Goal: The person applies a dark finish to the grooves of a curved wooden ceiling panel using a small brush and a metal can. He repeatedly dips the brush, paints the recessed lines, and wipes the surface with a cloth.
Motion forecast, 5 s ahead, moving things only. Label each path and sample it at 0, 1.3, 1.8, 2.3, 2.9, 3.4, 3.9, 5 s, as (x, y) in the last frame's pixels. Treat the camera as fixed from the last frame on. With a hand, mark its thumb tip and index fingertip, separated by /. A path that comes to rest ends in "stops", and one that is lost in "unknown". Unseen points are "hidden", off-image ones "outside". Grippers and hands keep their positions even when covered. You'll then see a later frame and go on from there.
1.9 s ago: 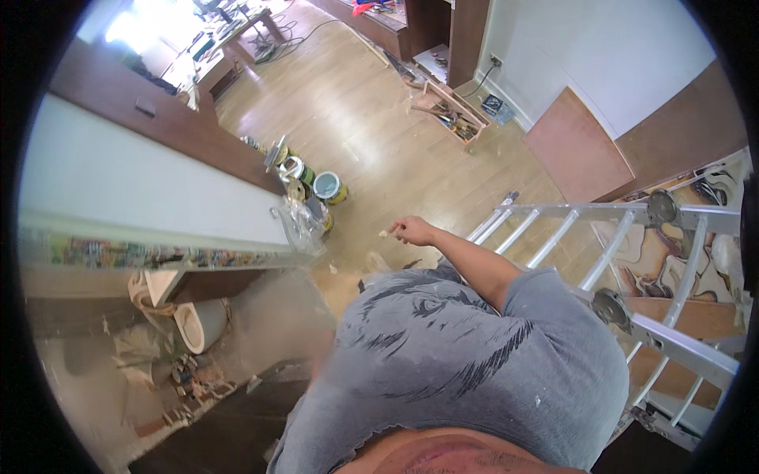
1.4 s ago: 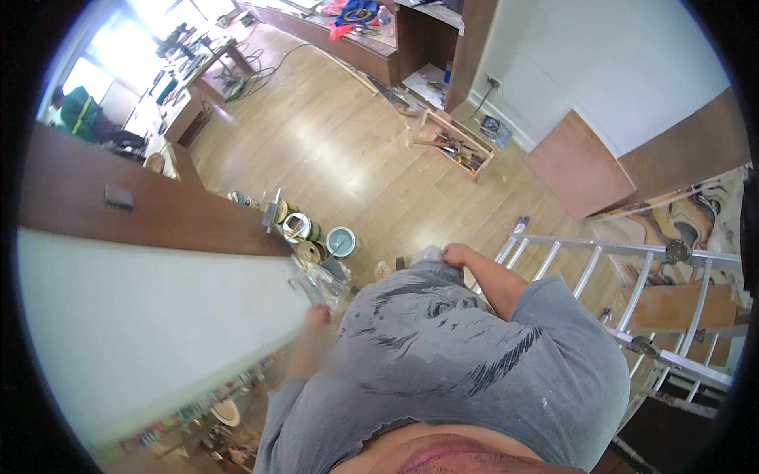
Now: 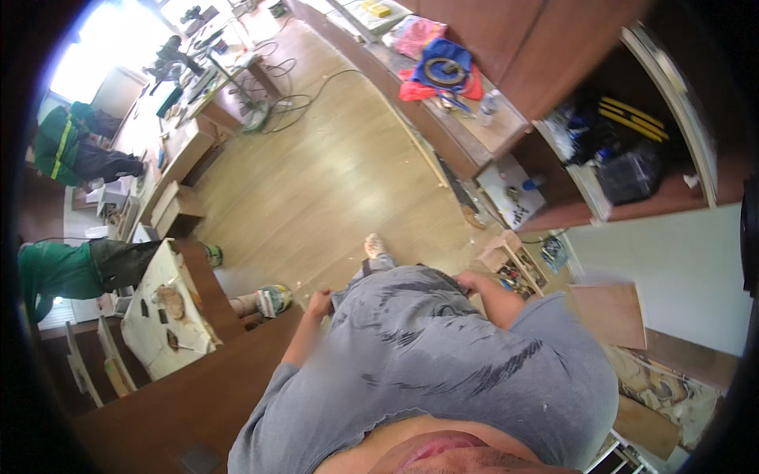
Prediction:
left hand: (338, 294)/(338, 297) (264, 137)/(265, 142) (252, 36)/(254, 37) (246, 57)/(247, 62) (240, 28)/(241, 31) (232, 9)/(232, 10) outside outside
right hand: (447, 281)/(450, 286) (357, 101)/(362, 107) (319, 29)/(324, 37) (337, 9)/(341, 13) outside outside outside outside

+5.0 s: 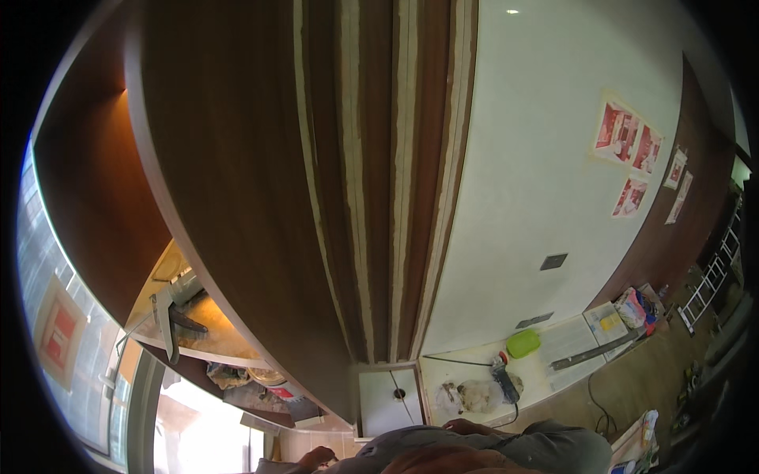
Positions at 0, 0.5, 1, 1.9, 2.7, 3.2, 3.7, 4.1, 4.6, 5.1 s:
small dark folded sandpaper: hidden hidden hidden hidden (263, 389) (262, 389) (232, 391) (182, 391) (341, 381) (420, 31)
left hand: (335, 460)/(337, 461) (361, 461)/(362, 461) (302, 448)/(313, 459) (182, 368)/(179, 364) (269, 407)/(265, 406) (270, 392)/(261, 390) (247, 394)/(249, 398) (195, 404)/(192, 410) (347, 393)/(342, 391) (292, 358)/(282, 355)
right hand: (441, 433)/(441, 431) (474, 431)/(465, 431) (463, 415)/(468, 415) (484, 399)/(493, 399) (477, 403)/(488, 401) (471, 414)/(484, 411) (457, 403)/(468, 401) (402, 366)/(410, 364) (351, 402)/(343, 370) (409, 38)/(422, 22)

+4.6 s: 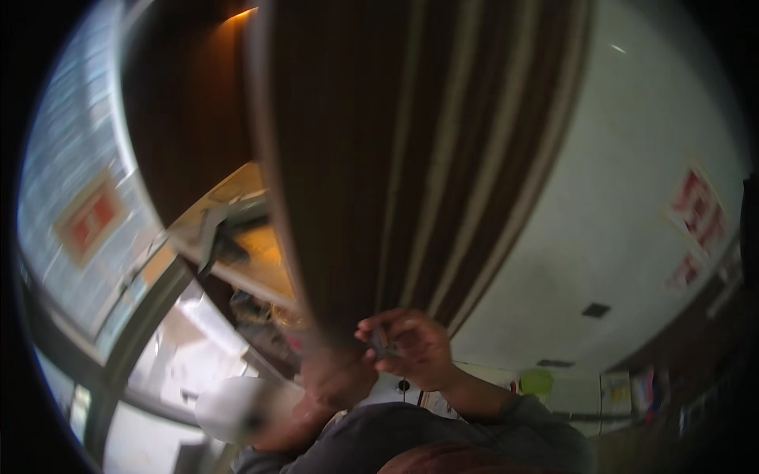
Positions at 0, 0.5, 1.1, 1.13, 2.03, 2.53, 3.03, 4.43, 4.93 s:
small dark folded sandpaper: (379, 342) (552, 50) (551, 26) (551, 26) hidden hidden hidden hidden hidden
left hand: (374, 359)/(372, 354) (337, 307)/(329, 301) (337, 316)/(330, 320) (335, 314)/(330, 318) (330, 311)/(326, 314) (330, 312)/(325, 315) (331, 311)/(327, 313) stops
right hand: (377, 366)/(385, 333) (543, 53)/(556, 42) (544, 20)/(556, 17) (544, 18)/(556, 14) outside outside outside outside outside

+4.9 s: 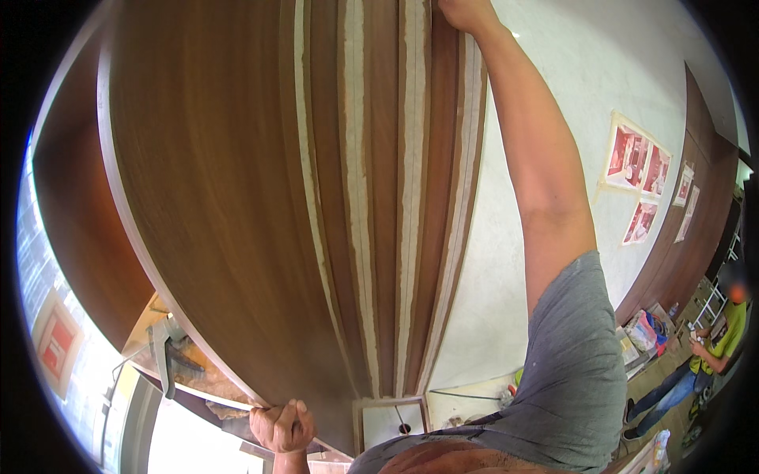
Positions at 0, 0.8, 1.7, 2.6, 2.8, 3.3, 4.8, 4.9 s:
small dark folded sandpaper: hidden hidden (435, 19) hidden hidden outside hidden hidden
right hand: outside (452, 30)/(433, 14) (448, 11)/outside outside outside outside (450, 63)/(430, 47) (438, 73)/(420, 65)

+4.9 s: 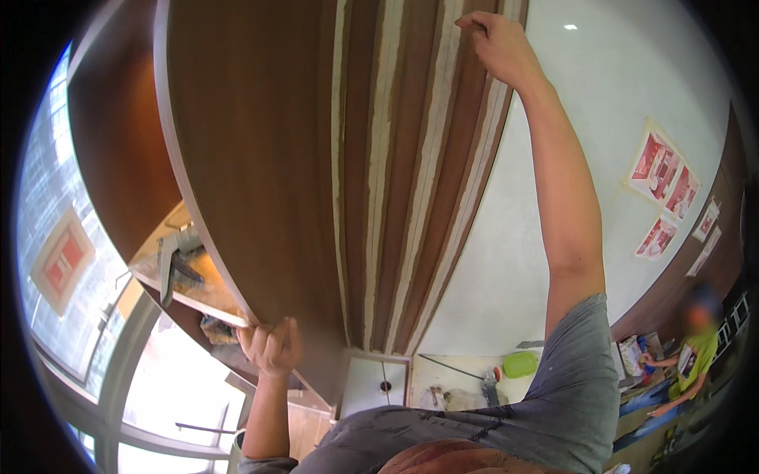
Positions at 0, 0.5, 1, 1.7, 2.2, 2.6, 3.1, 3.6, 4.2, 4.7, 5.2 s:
small dark folded sandpaper: hidden (429, 129) (364, 132) hidden hidden (352, 149) (350, 148) (349, 129) (348, 172) (346, 114) (342, 113)
left hand: (284, 320)/(284, 325) (293, 321)/(292, 325) (297, 325)/(296, 328) (297, 326)/(295, 331) (308, 339)/(304, 339) (308, 345)/(303, 347) stops
right hand: (477, 37)/(462, 29) (418, 132)/(410, 124) (361, 119)/(356, 83) (363, 134)/(360, 101) (354, 159)/(361, 126) (348, 150)/(364, 123) (342, 143)/(354, 133) (348, 113)/(356, 100) (344, 160)/(351, 147) (341, 95)/(355, 80) (338, 120)/(350, 104)

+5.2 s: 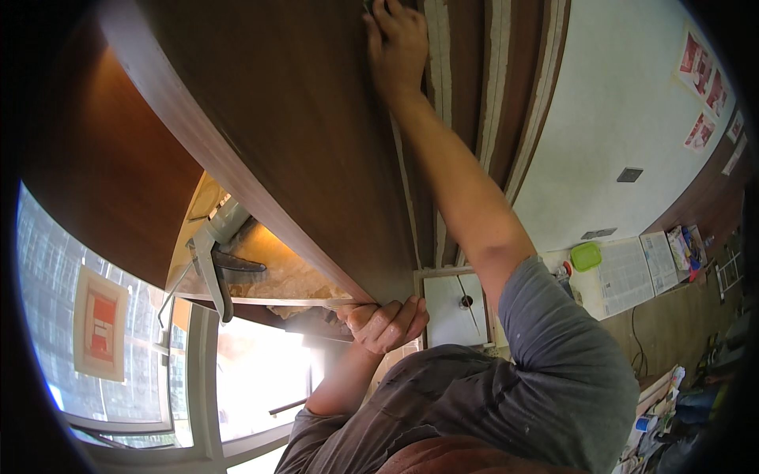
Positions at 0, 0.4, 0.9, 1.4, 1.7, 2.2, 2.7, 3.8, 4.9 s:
small dark folded sandpaper: (371, 9) (384, 47) (387, 52) (396, 299) (288, 301) (280, 249) (278, 256) (274, 271) hidden
left hand: (415, 300)/(417, 304) (417, 299)/(420, 304) (415, 297)/(415, 301) (411, 317)/(384, 305) (292, 322)/(278, 317) (275, 258)/(263, 254) (268, 267)/(251, 265) (263, 272)/(252, 277) (405, 408)/(403, 415)
right hand: (369, 19)/outside (376, 49)/(384, 29) (381, 56)/(389, 38) (407, 335)/(394, 263) (396, 167)/(389, 122) (368, 46)/(373, 1) (392, 113)/(396, 72) (399, 45)/(397, 5) (497, 382)/(496, 378)

